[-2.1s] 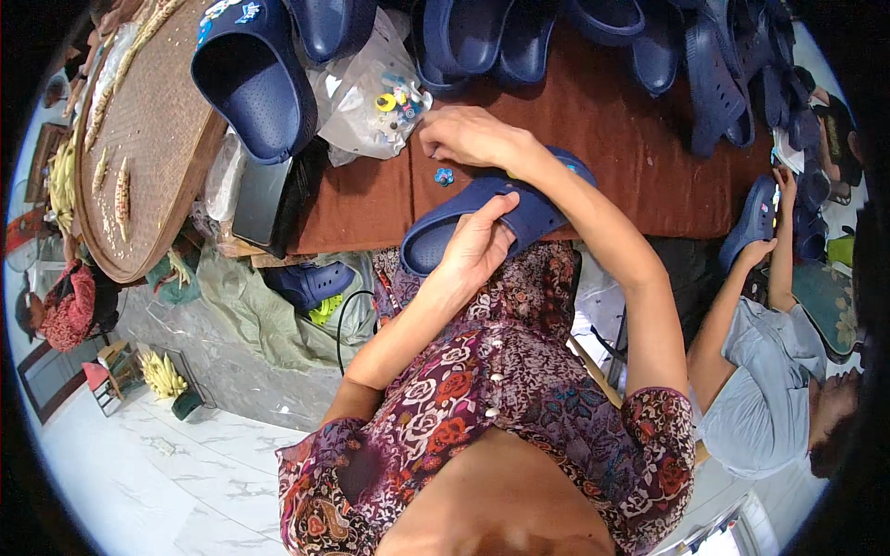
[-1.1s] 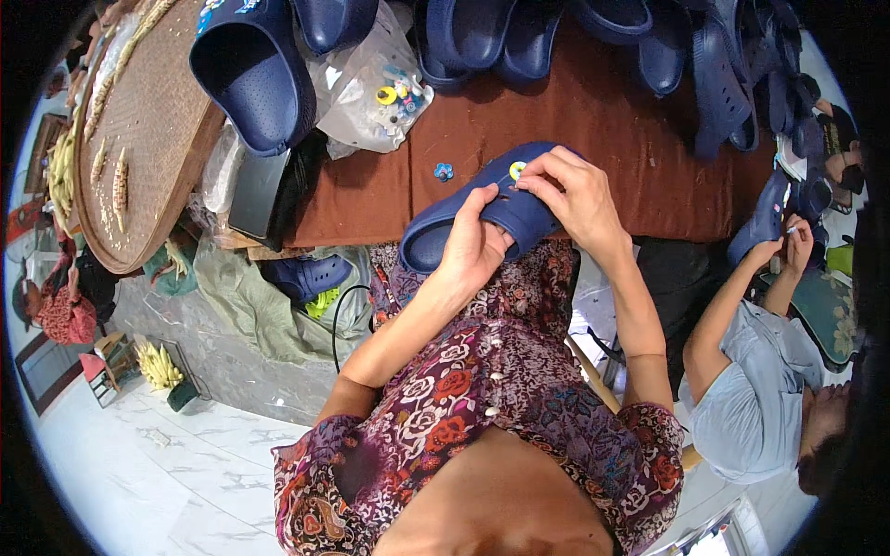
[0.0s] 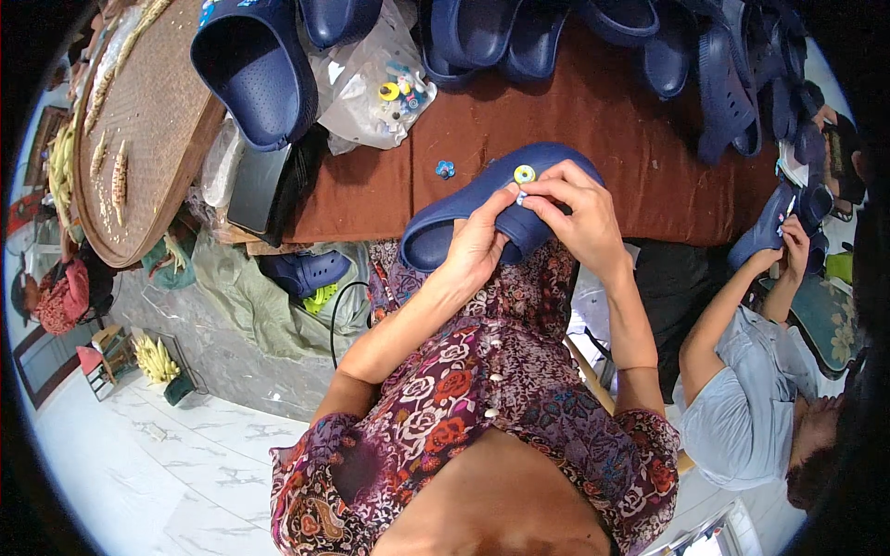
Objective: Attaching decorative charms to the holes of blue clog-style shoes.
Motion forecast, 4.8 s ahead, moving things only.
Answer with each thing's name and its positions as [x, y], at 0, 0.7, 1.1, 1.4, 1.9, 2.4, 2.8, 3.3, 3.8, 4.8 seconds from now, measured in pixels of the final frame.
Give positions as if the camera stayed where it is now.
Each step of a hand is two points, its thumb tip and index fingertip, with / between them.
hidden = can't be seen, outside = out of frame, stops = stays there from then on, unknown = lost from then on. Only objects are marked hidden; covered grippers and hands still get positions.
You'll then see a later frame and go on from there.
navy blue clog: [498, 199] [491, 203] [499, 207] [507, 209] [512, 190] [508, 190] [509, 189] [507, 196] [502, 195] [490, 159]
small white and blue bow charm: [521, 197] [517, 178] [513, 184] [525, 187] [527, 183] [529, 179] [529, 185] [522, 194] [512, 175] [483, 141]
blue flower charm: [445, 170] [445, 170] [440, 170] [457, 158] [488, 177] [526, 202] [525, 201] [519, 210] [506, 188] [474, 153]
left hand: [511, 189]/[513, 181] [508, 186]/[514, 175] [500, 196]/[508, 183] [509, 202]/[517, 196] [516, 205]/[522, 206] [513, 196]/[526, 193] [511, 195]/[522, 196] [507, 201]/[512, 198] [492, 174]/[503, 176] [456, 177]/[478, 178]
right hand: [530, 201]/[532, 191] [516, 144]/[512, 132] [447, 175]/[446, 157] [469, 161]/[472, 146] [538, 201]/[538, 185] [536, 211]/[532, 194] [534, 212]/[547, 201] [540, 214]/[546, 201] [553, 206]/[557, 192] [538, 117]/[551, 87]

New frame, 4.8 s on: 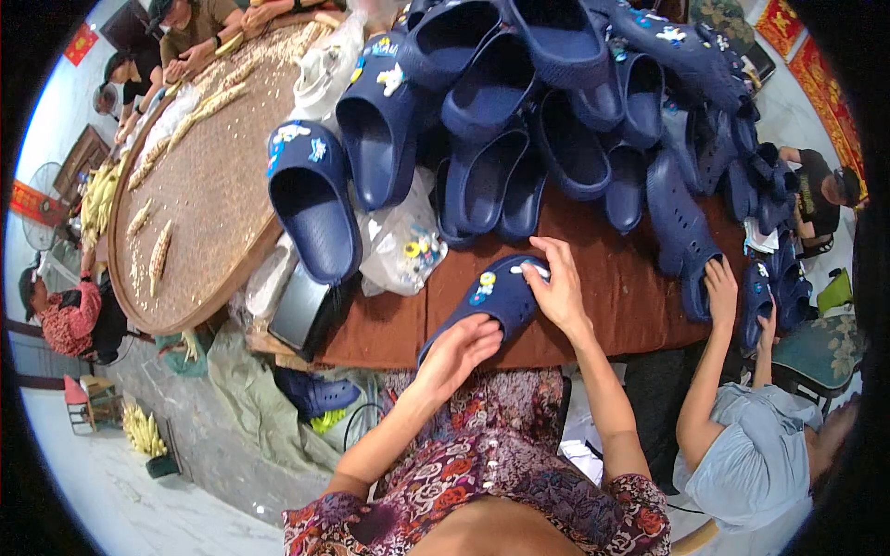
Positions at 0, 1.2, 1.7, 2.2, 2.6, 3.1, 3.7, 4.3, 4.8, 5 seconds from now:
navy blue clog: [489, 303] [461, 293] [461, 294] [465, 294] [468, 295] [471, 305] [492, 314] [515, 317] stops
small white and blue bow charm: [484, 289] [447, 277] [447, 277] [448, 279] [452, 279] [458, 278] [472, 294] hidden hidden hidden
blue flower charm: [477, 299] [440, 287] hidden hidden hidden [454, 287] [472, 306] hidden hidden hidden
white plastic charm packet: [414, 257] [414, 257] [414, 257] [414, 257] [414, 257] [414, 257] [415, 267] [437, 298] [444, 292] [450, 304]
left hand: [463, 318]/[480, 319] [430, 311]/[437, 283] [430, 311]/[436, 281] [432, 310]/[438, 280] [432, 312]/[438, 282] [404, 295]/[376, 277] [412, 286]/[401, 276] [453, 306]/[445, 297] [475, 294]/[459, 306] [477, 292]/[458, 304]
right hand: [526, 267]/[536, 241] [634, 204]/[666, 193] [661, 237]/[697, 240] [591, 223]/[623, 218] [591, 232]/[623, 224] [479, 318]/[495, 283] [510, 311]/[501, 291] [458, 331]/[463, 301] [468, 314]/[469, 296] [473, 308]/[471, 298]

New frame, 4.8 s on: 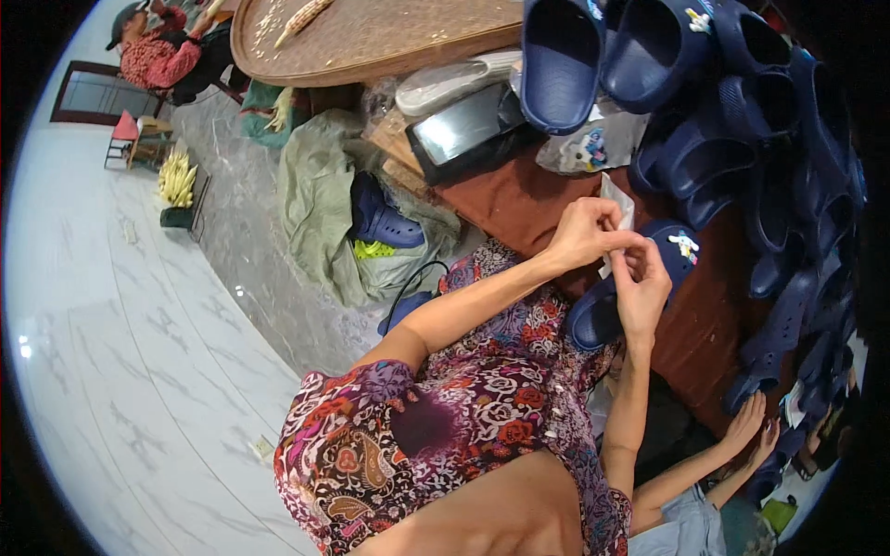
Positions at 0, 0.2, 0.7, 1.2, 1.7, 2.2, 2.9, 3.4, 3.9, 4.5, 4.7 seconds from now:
white plastic charm packet: [616, 215] [613, 231] [616, 239] [614, 231] [614, 231] [614, 234] [628, 224] [635, 215] [610, 203] [600, 195] [602, 196]
left hand: [633, 238]/[611, 237] [638, 239]/[613, 235] [638, 249]/[611, 242] [631, 232]/[603, 229] [627, 226]/[619, 230] [617, 229]/[605, 230] [599, 221]/[590, 208] [613, 213]/[608, 204] [580, 169]/[594, 176] [570, 164]/[570, 148] [581, 170]/[577, 149]
right hand: [615, 250]/[625, 235] [623, 249]/[625, 239] [632, 243]/[626, 245] [634, 235]/[631, 233] [616, 239]/[617, 234] [616, 237]/[617, 238] [637, 237]/[642, 231] [636, 236]/[642, 210] [620, 210]/[627, 189] [615, 208]/[604, 200] [614, 206]/[604, 200]

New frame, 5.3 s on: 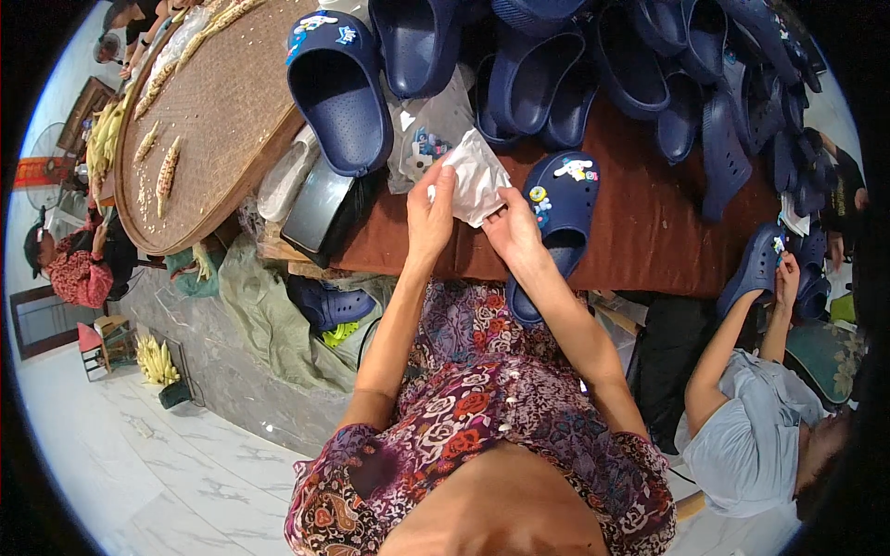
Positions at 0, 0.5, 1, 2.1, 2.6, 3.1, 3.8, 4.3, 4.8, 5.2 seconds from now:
white plastic charm packet: [470, 178] [469, 176] [462, 174] [469, 167] [457, 163] [444, 157] [454, 160] [475, 175] [474, 169] [440, 150]
left hand: [449, 168]/[454, 156] [438, 159]/[444, 148] [442, 166]/[447, 160] [464, 168]/[460, 161] [462, 171]/[450, 161] [448, 159]/[437, 150] [427, 155]/[450, 147] [468, 181]/[462, 166] [478, 191]/[473, 175] [438, 178]/[434, 167]
right hand: [499, 185]/[487, 177] [492, 190]/[484, 187] [496, 192]/[485, 190] [493, 194]/[488, 193] [494, 199]/[490, 193] [493, 208]/[500, 194] [501, 202]/[502, 183] [502, 194]/[494, 176] [491, 190]/[486, 175] [488, 193]/[483, 183]

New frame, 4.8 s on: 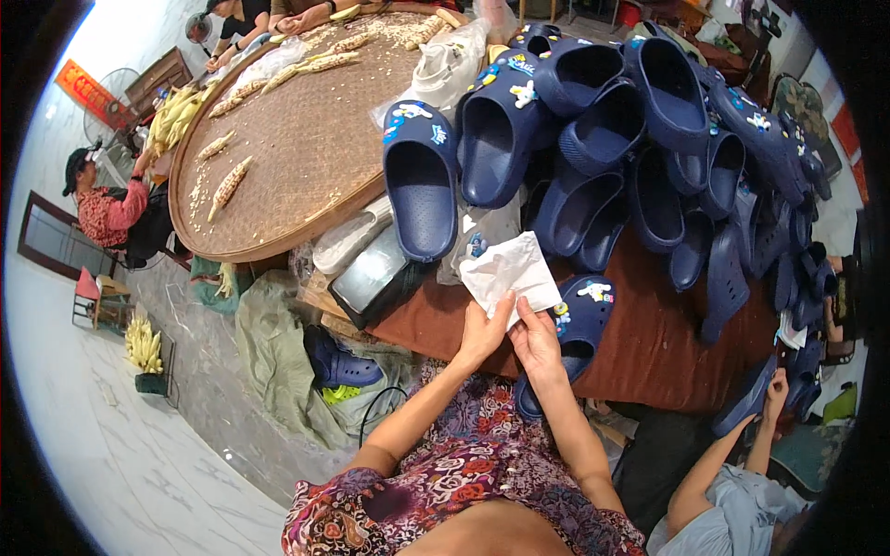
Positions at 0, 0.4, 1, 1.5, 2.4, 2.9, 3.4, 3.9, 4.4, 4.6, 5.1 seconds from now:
white plastic charm packet: [510, 277] [491, 256] [445, 64] [444, 63] hidden hidden hidden hidden hidden hidden hidden
left hand: [511, 296]/[509, 282] [484, 279]/[482, 269] [426, 84]/[420, 69] [449, 95]/[447, 91] [452, 105]/[447, 102] [434, 110]/[426, 96] [494, 248]/[490, 229] [546, 386]/[554, 357] [578, 364]/[574, 345] [571, 344]/[575, 342] [562, 333]/[572, 335]
right hand: [521, 298]/[518, 284] [518, 300]/[515, 290] [518, 324]/[519, 315] [517, 328]/[517, 321] [530, 359]/[532, 350] [584, 363]/[589, 356] [577, 352]/[601, 328] [588, 332]/[598, 314] [529, 279]/[541, 276] [525, 280]/[539, 276] [527, 283]/[531, 275]

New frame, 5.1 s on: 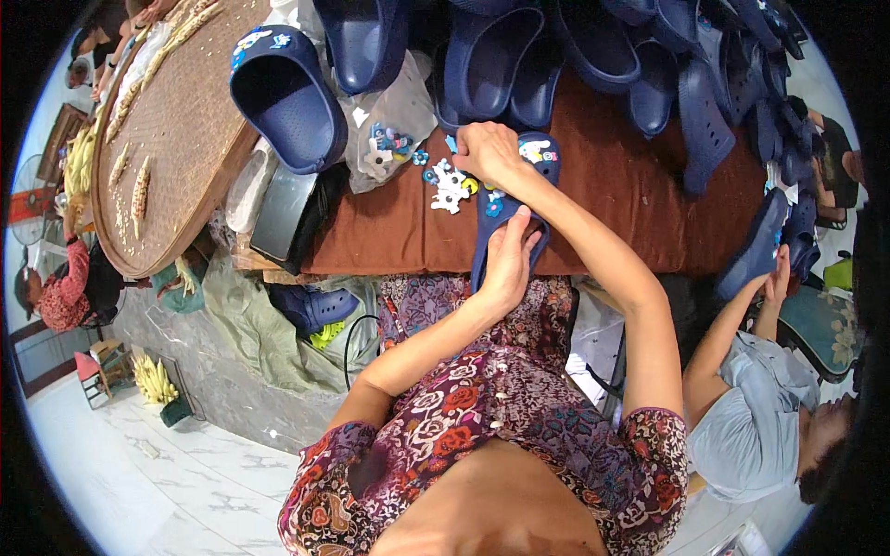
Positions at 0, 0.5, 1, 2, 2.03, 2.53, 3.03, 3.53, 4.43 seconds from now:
navy blue clog: [512, 211] [508, 211] [508, 207] [505, 212] [505, 211] [504, 210] [504, 210] [507, 206] [661, 116]
small white and blue bow charm: [494, 196] [489, 190] [488, 185] [493, 203] [492, 203] [483, 199] [484, 200] [476, 196] [638, 92]
blue flower charm: [494, 208] [486, 204] [483, 199] [491, 220] [490, 220] [479, 215] [479, 216] [472, 211] [638, 117]
long blue lettering charm: [453, 145] [525, 141] [545, 186] [548, 204] [548, 203] [538, 198] [541, 200] [534, 190] [716, 95]
left hand: [518, 209]/[531, 207] [509, 204]/[520, 207] [528, 209]/[533, 208] [542, 233]/[539, 217] [542, 233]/[539, 217] [528, 223]/[533, 216] [528, 228]/[526, 211] [514, 216]/[525, 212] [565, 223]/[582, 203]
right hand: [463, 160]/[466, 150] [536, 158]/[531, 141] [556, 196]/[549, 184] [550, 202]/[549, 180] [550, 202]/[549, 179] [541, 197]/[553, 175] [546, 179]/[562, 153] [543, 217]/[555, 190] [637, 220]/[652, 189]

